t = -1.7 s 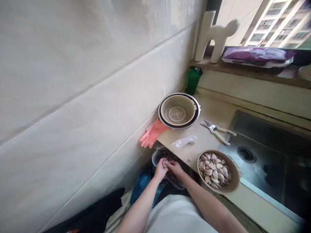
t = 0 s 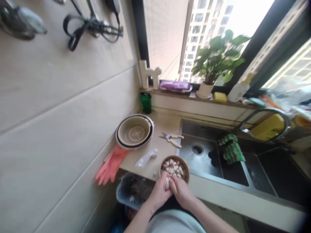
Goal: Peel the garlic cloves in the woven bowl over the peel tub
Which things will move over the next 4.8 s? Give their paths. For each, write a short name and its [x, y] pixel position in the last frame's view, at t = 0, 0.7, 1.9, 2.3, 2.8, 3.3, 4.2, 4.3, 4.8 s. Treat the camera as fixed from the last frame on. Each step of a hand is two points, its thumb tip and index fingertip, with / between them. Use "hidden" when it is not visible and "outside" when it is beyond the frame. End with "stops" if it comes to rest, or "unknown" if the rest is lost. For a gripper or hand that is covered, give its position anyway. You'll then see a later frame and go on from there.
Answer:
garlic bulb: [168, 183] [174, 171] [172, 173] [173, 172] [175, 188] [160, 181] [172, 172] stops
left hand: [175, 185]/[173, 179] [178, 175]/[173, 168] [180, 172]/[174, 168] [179, 174]/[173, 168] [182, 196]/[176, 178] [169, 183]/[163, 175] [177, 174]/[173, 167] [177, 173]/[173, 167] [178, 177]/[175, 168]
right hand: [170, 178]/[168, 182] [176, 172]/[173, 171] [176, 168]/[174, 169] [180, 168]/[178, 168] [164, 176]/[163, 178] [163, 172]/[165, 173] [172, 168]/[175, 172] [174, 167]/[174, 172] [175, 165]/[176, 170]

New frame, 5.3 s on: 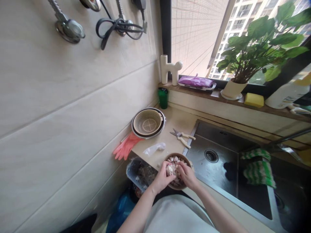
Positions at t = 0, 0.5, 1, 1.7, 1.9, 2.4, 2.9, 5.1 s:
garlic bulb: [170, 170] [172, 171] [171, 171] [173, 170] [174, 170] [172, 168] [171, 168] [138, 178]
left hand: [176, 176]/[172, 166] [177, 176]/[175, 168] [177, 175]/[175, 168] [176, 176]/[177, 165] [176, 177]/[177, 166] [172, 167]/[174, 164] [171, 165]/[172, 164] [136, 174]/[137, 176]

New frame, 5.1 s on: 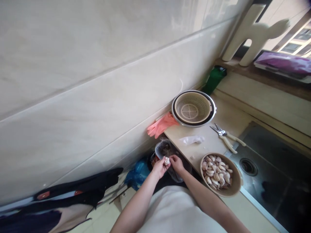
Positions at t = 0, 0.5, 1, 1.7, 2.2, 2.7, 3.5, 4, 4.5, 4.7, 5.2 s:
garlic bulb: [167, 161] [166, 158] [164, 157] [179, 164] [205, 171] [212, 175] [182, 159] [168, 158] [166, 156] [167, 155] [164, 155]
right hand: [169, 157]/[170, 160] [169, 155]/[170, 160] [168, 154]/[166, 153] [180, 163]/[179, 167] [214, 178]/[213, 172] [218, 173]/[215, 177] [186, 168]/[184, 172] [168, 159]/[168, 157] [169, 153]/[170, 158] [169, 151]/[170, 156] [166, 154]/[164, 153]

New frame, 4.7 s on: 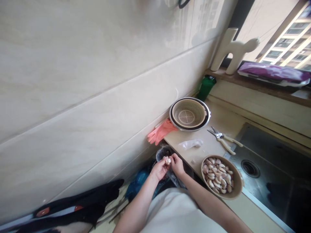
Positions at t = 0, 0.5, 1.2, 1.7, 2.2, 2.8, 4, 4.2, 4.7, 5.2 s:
garlic bulb: [168, 161] [165, 161] [168, 163] [169, 162] [170, 161] [171, 161] [175, 162] [176, 164] [168, 159] [166, 159]
left hand: [166, 157]/[167, 157] [163, 155]/[166, 159] [170, 156]/[169, 161] [169, 155]/[172, 156] [170, 156]/[173, 155] [172, 155]/[170, 160] [175, 164]/[178, 158] [177, 171]/[179, 161] [170, 160]/[171, 158] [168, 158]/[167, 159]
right hand: [170, 157]/[171, 161] [167, 160]/[166, 159] [170, 157]/[170, 163] [196, 166]/[196, 167] [173, 165]/[171, 163] [171, 164]/[169, 165] [218, 172]/[219, 171] [194, 169]/[190, 165] [169, 160]/[170, 161] [166, 160]/[169, 160]

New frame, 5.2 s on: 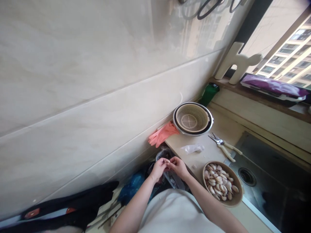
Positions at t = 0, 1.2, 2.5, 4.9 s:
garlic bulb: [167, 162] [167, 160] [178, 166] hidden
white mesh garlic bag: [193, 148] [193, 148] [193, 148] [169, 168]
left hand: [170, 162]/[168, 162] [169, 160]/[168, 161] [169, 161]/[169, 160] [171, 163]/[173, 168]
right hand: [168, 163]/[170, 164] [167, 159]/[168, 160] [178, 168]/[176, 162] [175, 173]/[172, 168]

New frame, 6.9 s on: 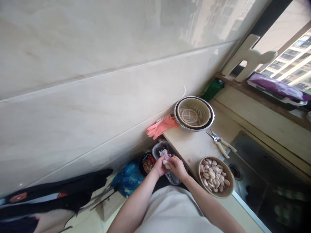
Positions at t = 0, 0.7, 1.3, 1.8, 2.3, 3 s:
left hand: [166, 153]/[171, 156] [167, 154]/[169, 155] [169, 155]/[170, 156] [168, 155]/[170, 156] [167, 154]/[169, 157] [161, 146]/[162, 148]
right hand: [169, 162]/[167, 164] [171, 165]/[167, 165] [171, 167]/[173, 169] [170, 166]/[169, 167] [169, 164]/[166, 161] [169, 162]/[171, 159]

